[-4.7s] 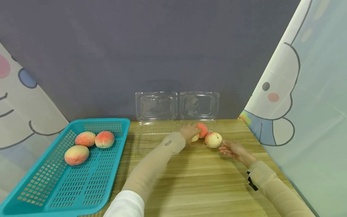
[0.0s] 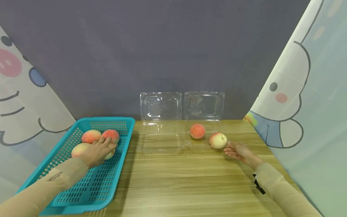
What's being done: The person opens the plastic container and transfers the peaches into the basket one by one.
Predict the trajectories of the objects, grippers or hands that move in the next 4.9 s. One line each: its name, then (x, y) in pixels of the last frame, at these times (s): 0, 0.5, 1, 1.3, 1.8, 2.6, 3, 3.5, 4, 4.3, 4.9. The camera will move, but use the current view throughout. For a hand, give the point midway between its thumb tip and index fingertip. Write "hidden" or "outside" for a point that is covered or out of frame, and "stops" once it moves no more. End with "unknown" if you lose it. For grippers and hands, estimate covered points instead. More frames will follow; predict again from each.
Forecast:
pale yellow peach: (107, 151) (107, 153) (107, 153) (107, 153) (107, 153) hidden hidden (99, 155) stops
left hand: (106, 155) (106, 156) (106, 156) (106, 156) (107, 157) (106, 159) (107, 157) (111, 148) (147, 144) (168, 147) (192, 133)

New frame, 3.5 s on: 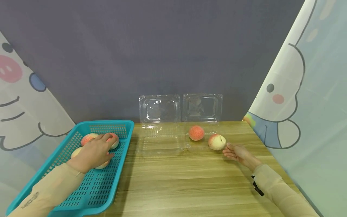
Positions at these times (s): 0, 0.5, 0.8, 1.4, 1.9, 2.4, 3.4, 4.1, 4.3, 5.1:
clear plastic clamshell container: (159, 125) (159, 125) (159, 125) (159, 125) (159, 125) (159, 126) (160, 133) stops
left hand: (111, 150) (146, 146) (167, 149) (190, 134) (199, 136) (201, 136) (202, 139) (202, 139) (202, 139) (199, 137)

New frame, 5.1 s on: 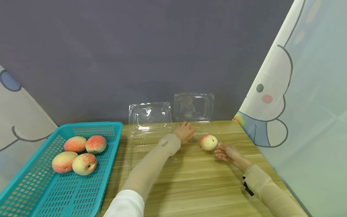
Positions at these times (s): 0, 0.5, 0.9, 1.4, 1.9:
red peach: (188, 132) (185, 131) (182, 128) (177, 130) (171, 135)
left hand: (191, 138) (188, 135) (185, 132) (181, 135) (172, 141)

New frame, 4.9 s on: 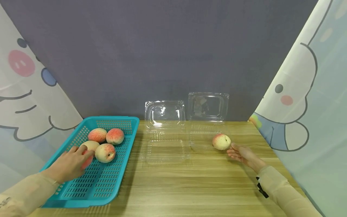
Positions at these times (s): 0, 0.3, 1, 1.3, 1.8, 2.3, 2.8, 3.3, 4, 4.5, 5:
red peach: (82, 160) (80, 164) (79, 171) (79, 171) (79, 172) (78, 173) (73, 177) stops
left hand: (83, 166) (81, 169) (79, 178) (80, 179) (80, 179) (81, 180) (77, 181) (88, 170) (121, 148) (156, 149) (187, 148)

